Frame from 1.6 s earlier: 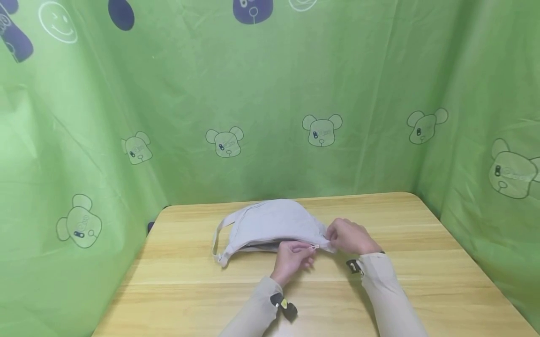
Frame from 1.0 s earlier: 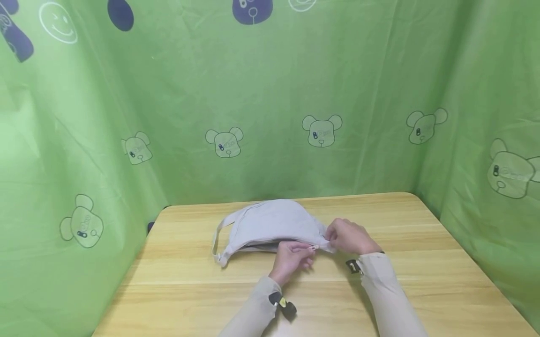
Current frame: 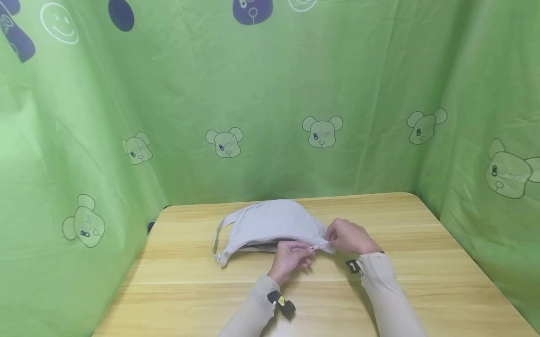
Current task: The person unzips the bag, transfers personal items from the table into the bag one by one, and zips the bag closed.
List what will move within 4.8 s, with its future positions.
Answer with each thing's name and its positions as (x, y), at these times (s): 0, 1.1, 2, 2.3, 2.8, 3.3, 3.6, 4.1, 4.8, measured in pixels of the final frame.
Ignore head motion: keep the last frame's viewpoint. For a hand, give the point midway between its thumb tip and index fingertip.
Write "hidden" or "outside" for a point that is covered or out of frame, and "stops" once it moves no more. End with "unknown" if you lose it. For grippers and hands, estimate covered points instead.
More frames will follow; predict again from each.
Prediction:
left hand: (325, 248) (325, 249) (325, 249) (323, 249) (321, 249) (318, 248) (318, 248) (313, 247) (310, 246)

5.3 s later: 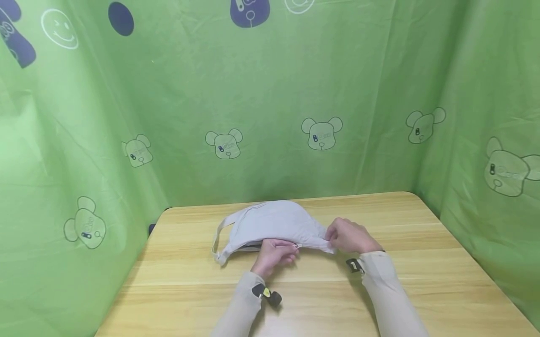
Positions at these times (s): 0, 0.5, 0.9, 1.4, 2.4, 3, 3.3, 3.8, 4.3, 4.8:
left hand: (309, 247) (306, 246) (303, 245) (302, 244) (305, 244) (300, 244) (300, 244) (299, 244) (293, 243) (291, 242)

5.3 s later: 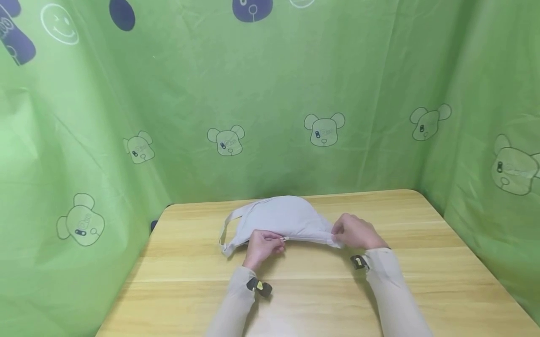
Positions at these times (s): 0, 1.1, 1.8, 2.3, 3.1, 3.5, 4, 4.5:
left hand: (296, 240) (291, 239) (288, 240) (286, 239) (281, 240) (279, 239) stops

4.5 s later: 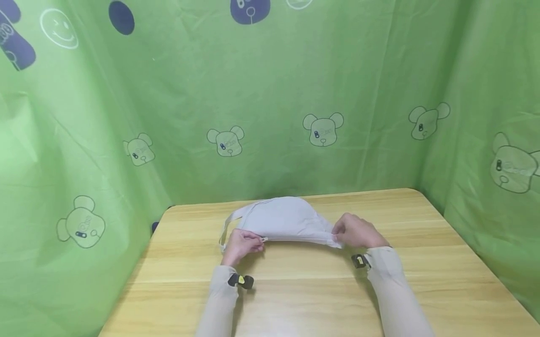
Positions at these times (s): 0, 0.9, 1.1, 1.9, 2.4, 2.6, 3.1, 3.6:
left hand: (275, 240) (275, 240) (275, 241) (270, 241) (269, 241) (267, 242) (261, 242) (257, 244)

